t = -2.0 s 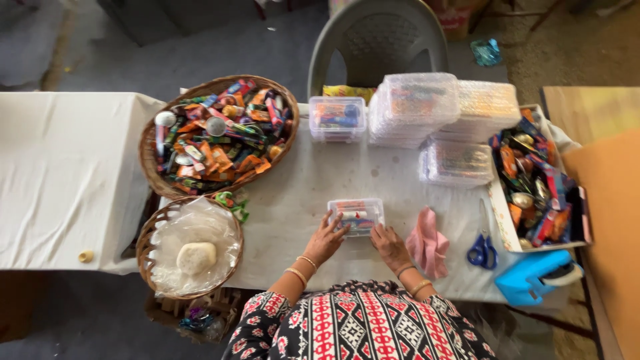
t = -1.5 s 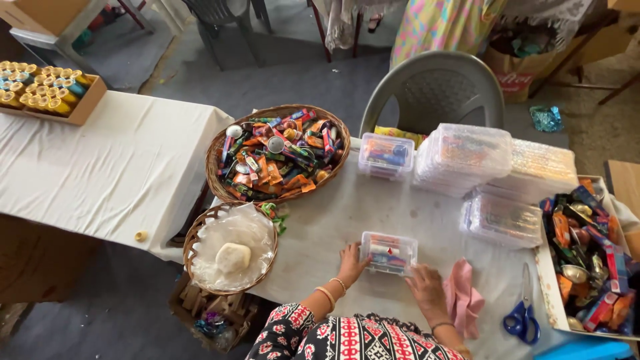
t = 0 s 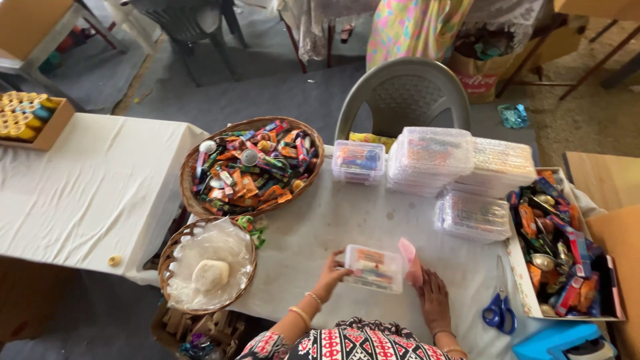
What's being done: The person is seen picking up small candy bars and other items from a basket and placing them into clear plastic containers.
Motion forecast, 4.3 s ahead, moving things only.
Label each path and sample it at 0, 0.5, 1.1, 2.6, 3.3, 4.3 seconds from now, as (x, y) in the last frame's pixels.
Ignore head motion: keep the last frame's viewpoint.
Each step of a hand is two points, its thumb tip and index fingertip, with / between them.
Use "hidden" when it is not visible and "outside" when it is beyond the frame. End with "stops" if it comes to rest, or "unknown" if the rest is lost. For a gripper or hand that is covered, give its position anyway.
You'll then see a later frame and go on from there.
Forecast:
clear plastic container with lid: (374, 269) (350, 168) (359, 151) stops
left hand: (351, 272)/(345, 250) (323, 181)/(315, 169) (335, 158)/(329, 147) (322, 150)/(328, 154) (324, 162)/(328, 163) (297, 258)/(296, 253)
right hand: (419, 286)/(425, 269) (420, 294)/(425, 277) (418, 294)/(424, 275) (415, 292)/(422, 274) (419, 292)/(425, 275) (414, 290)/(421, 287)

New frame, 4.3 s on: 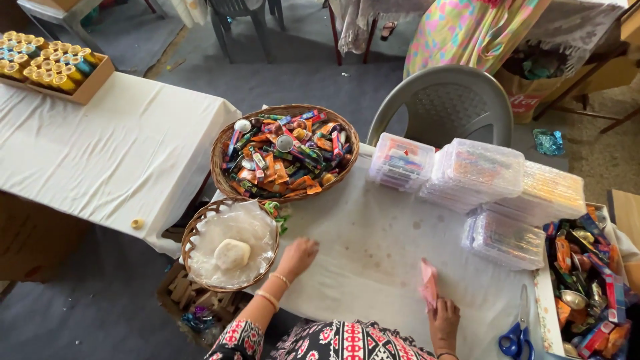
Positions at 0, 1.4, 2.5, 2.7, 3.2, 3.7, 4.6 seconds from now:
pink cloth: (429, 283) (411, 253) (394, 281) (400, 291) (419, 312) (417, 314) (381, 270)
miniature dark green bottle: hidden (371, 233) (394, 254) (382, 245) (371, 240) stops
left hand: (316, 251)/(316, 246) (372, 234)/(372, 226) (394, 258)/(392, 248) (379, 245)/(377, 235) (338, 209)/(336, 199) (297, 168)/(300, 161) (382, 262)/(397, 262)
right hand: (428, 304)/(436, 302) (413, 264)/(419, 258) (407, 263)/(401, 281) (403, 280)/(399, 286) (420, 310)/(424, 313) (426, 310)/(424, 310) (377, 282)/(381, 261)

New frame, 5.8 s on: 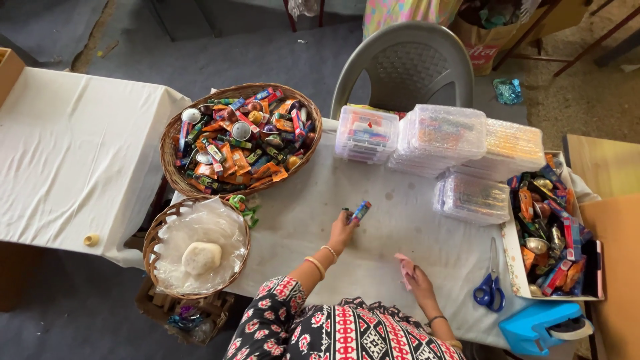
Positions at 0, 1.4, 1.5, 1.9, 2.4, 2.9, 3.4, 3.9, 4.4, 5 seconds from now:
pink cloth: (405, 269) (408, 275) (406, 275) (407, 276) (351, 259) (365, 282) (372, 269) (404, 266) stops
small orange packet: hidden hidden hidden (298, 165) (325, 217) (350, 267) (352, 250) (327, 212) stops
left hand: (357, 218)/(354, 214) (290, 137)/(290, 133) (288, 137)/(290, 130) (296, 169)/(294, 165) (349, 261)/(350, 260) (351, 260)/(352, 260) (343, 245)/(344, 245) (330, 228)/(328, 227) (284, 136)/(282, 121) (266, 145)/(268, 140)
right hand: (405, 274)/(404, 269) (408, 279)/(408, 269) (407, 279)/(407, 269) (407, 277)/(406, 268) (352, 261)/(350, 247) (361, 279)/(358, 273) (372, 269)/(370, 264) (405, 270)/(410, 262) (409, 267)/(410, 260) (415, 267)/(410, 262)

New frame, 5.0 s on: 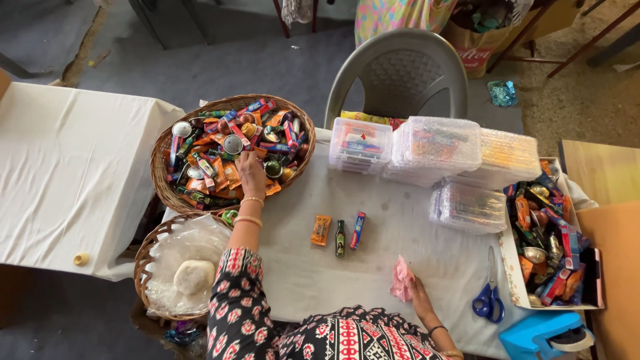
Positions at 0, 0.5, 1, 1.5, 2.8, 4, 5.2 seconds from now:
pink cloth: (401, 279) (402, 282) (366, 255) (376, 259) (374, 267) (404, 287) (453, 284)
small round purple pot: hidden hidden hidden (368, 257) (364, 252) (349, 208) (344, 207)
left hand: (257, 161)/(259, 155) (260, 180)/(261, 172) (351, 255)/(355, 248) (362, 261)/(363, 257) (371, 261)/(371, 237) (349, 218)/(355, 199) (201, 246)/(186, 240)
right hand: (412, 279)/(408, 273) (411, 280)/(407, 280) (377, 275)/(373, 260) (381, 266)/(374, 267) (388, 266)/(383, 276) (413, 296)/(412, 278) (433, 282)/(450, 272)

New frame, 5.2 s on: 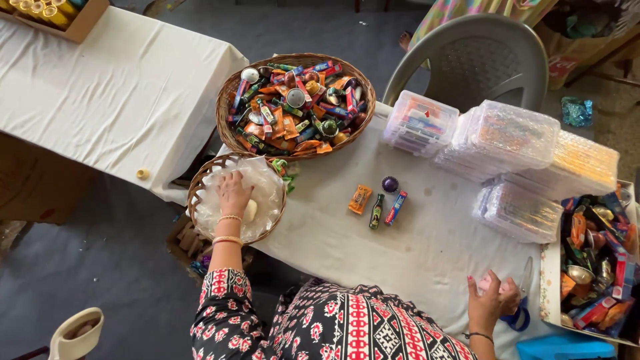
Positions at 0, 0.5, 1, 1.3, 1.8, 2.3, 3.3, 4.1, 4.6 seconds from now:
pink cloth: (486, 287) (502, 292) stops
small clear plastic bag: hidden hidden hidden (265, 198) (280, 191) (346, 203) (412, 234) (411, 234) (394, 228)
left hand: (252, 186)/(241, 177) (267, 202)/(240, 185) (261, 209)/(230, 188) (261, 207)/(230, 190) (260, 206)/(227, 192) (285, 200)/(269, 185) (393, 209)/(396, 214) (384, 239)/(395, 232) (374, 239)/(384, 225)
right hand: (467, 279)/(488, 273) (377, 217)/(374, 211) (267, 201)/(256, 190) (266, 204)/(260, 192) (288, 179)/(287, 179) (363, 192)/(360, 188) (445, 226)/(438, 223) (429, 230)/(434, 225) (417, 232)/(416, 230)

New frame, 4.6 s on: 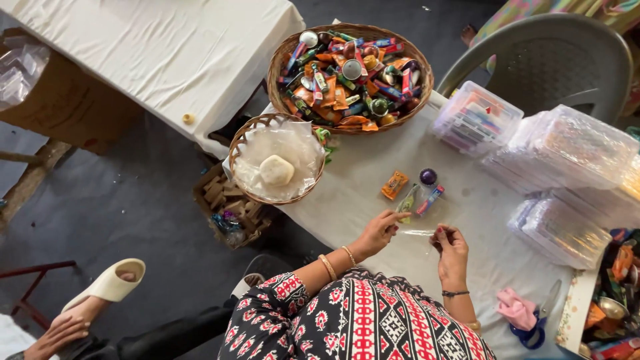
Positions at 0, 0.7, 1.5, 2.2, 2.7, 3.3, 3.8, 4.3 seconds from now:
small clear plastic bag: (418, 220) (421, 229) (407, 222) (411, 243) (418, 254) (406, 223) (399, 234) (383, 213)
left hand: (396, 226)/(410, 214) (394, 231)/(408, 212) (388, 240)/(397, 226) (406, 246)/(415, 227) (410, 246)/(405, 242) (392, 215)/(391, 215) (392, 218)/(389, 219) (373, 208)/(371, 208)
right hand: (440, 229)/(440, 227) (429, 242)/(428, 238) (426, 244)/(424, 240) (418, 254)/(417, 250) (435, 267)/(430, 265) (444, 261)/(445, 255) (402, 243)/(405, 237) (422, 217)/(418, 216)

